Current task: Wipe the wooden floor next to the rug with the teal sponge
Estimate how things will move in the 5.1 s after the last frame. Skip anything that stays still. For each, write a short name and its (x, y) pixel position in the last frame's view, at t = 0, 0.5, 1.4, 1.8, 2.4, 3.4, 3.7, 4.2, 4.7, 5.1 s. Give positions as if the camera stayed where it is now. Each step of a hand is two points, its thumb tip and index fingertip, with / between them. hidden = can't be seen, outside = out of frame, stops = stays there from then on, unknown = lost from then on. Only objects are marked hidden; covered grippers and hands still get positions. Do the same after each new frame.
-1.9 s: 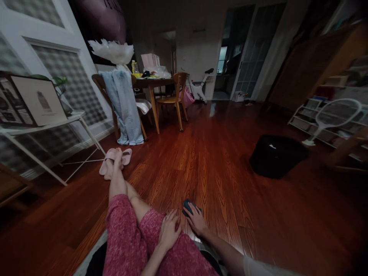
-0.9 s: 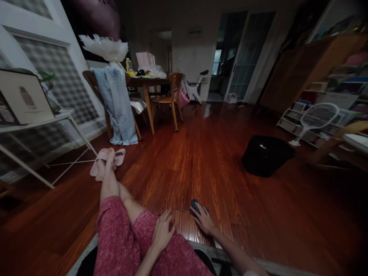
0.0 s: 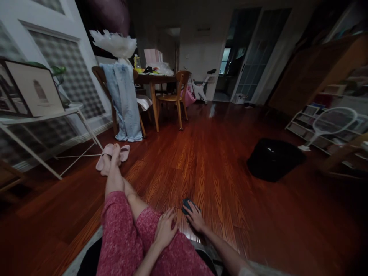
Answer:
teal sponge: (187, 206) (190, 219) (197, 216) (194, 199) (201, 223) (204, 222) (200, 192) (215, 226) (213, 194) (206, 224)
right hand: (186, 215)/(182, 207) (189, 232)/(185, 221) (195, 229)/(190, 218) (192, 207)/(189, 199) (200, 238)/(195, 225) (204, 234)/(199, 222) (198, 199)/(196, 192) (213, 237)/(208, 226) (208, 199)/(208, 192) (207, 238)/(201, 227)

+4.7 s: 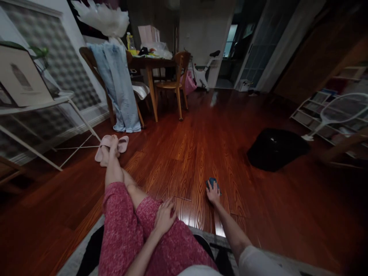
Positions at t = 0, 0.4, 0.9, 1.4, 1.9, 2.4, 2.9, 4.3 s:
teal sponge: (212, 184) (204, 212) (196, 173) (170, 188) (166, 167) (152, 174) (157, 182) (190, 193)
left hand: (175, 211)/(176, 203) (175, 212)/(177, 204) (175, 213)/(178, 203) (166, 204)/(168, 194) (163, 203)/(164, 194) (160, 202)/(161, 192) stops
right hand: (207, 188)/(207, 182) (205, 224)/(200, 214) (194, 178)/(192, 173) (170, 196)/(165, 189) (165, 173)/(162, 168) (154, 181)/(149, 177) (158, 190)/(152, 184) (192, 203)/(189, 194)

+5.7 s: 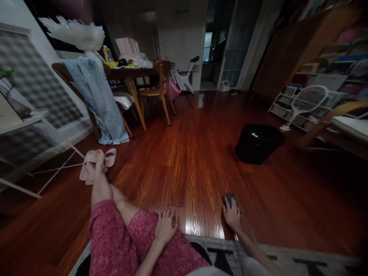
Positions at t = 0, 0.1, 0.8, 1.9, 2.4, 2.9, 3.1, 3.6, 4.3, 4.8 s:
teal sponge: (229, 201) (217, 208) (193, 198) (198, 213) (191, 185) (208, 207) (213, 191) (192, 209) (189, 191) (228, 203)
left hand: (175, 221)/(175, 213) (179, 224)/(179, 214) (172, 221)/(172, 209) (167, 216)/(167, 208) stops
right hand: (224, 206)/(225, 198) (212, 218)/(212, 208) (190, 207)/(188, 198) (199, 228)/(193, 218) (189, 193)/(187, 185) (208, 218)/(203, 209) (210, 198)/(209, 191) (195, 221)/(189, 212) (188, 201)/(183, 192) (226, 210)/(222, 202)

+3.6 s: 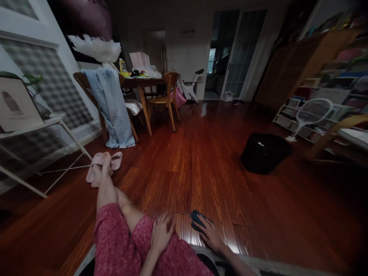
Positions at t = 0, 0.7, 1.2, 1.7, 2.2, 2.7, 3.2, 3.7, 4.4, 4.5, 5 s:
teal sponge: (197, 219) (194, 199) (234, 214) (194, 206) (241, 218) (204, 208) (227, 214) (227, 201) (218, 203) (242, 207) (226, 189)
right hand: (200, 232)/(194, 222) (193, 209)/(188, 200) (233, 222)/(229, 212) (193, 215)/(190, 204) (237, 226)/(235, 215) (201, 218)/(200, 207) (226, 225)/(223, 215) (217, 201)/(222, 196) (219, 212)/(216, 205) (236, 213)/(237, 206) (218, 188)/(223, 184)

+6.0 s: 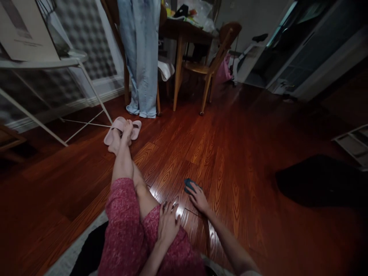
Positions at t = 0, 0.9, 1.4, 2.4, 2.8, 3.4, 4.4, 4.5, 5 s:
teal sponge: (189, 186) (183, 203) (178, 198) (158, 162) (154, 159) (182, 187) (238, 223) (226, 217) (255, 222)
left hand: (176, 215)/(180, 204) (175, 214)/(179, 206) (174, 217)/(178, 210) (176, 214)/(178, 203) (175, 215)/(175, 209) (174, 215)/(177, 204) (170, 211)/(172, 205) stops
right hand: (190, 195)/(186, 188) (180, 214)/(177, 204) (176, 210)/(173, 200) (154, 170)/(153, 163) (154, 166)/(151, 161) (180, 195)/(178, 187) (227, 225)/(234, 215) (216, 221)/(220, 210) (249, 225)/(248, 216)

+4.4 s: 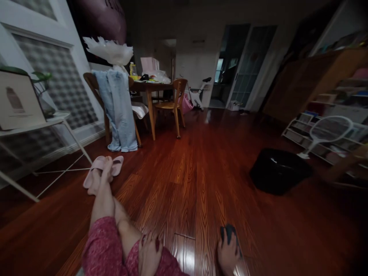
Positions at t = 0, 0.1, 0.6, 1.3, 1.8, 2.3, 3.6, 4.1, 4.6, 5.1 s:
teal sponge: (229, 234) (218, 231) (246, 228) (208, 228) (211, 251) (197, 216) (215, 250) (217, 228) (213, 241) (204, 225)
left hand: (157, 240)/(160, 233) (157, 240)/(160, 234) (156, 241)/(158, 234) (182, 253)/(183, 238) (178, 248)/(179, 233) (174, 244)/(174, 231) (169, 243)/(169, 233) stops
right hand: (221, 240)/(225, 227) (210, 239)/(211, 225) (241, 233)/(239, 224) (205, 242)/(201, 228) (210, 272)/(204, 253) (192, 227)/(191, 215) (215, 268)/(209, 251) (213, 240)/(211, 226) (212, 258)/(207, 241) (201, 235)/(199, 223)

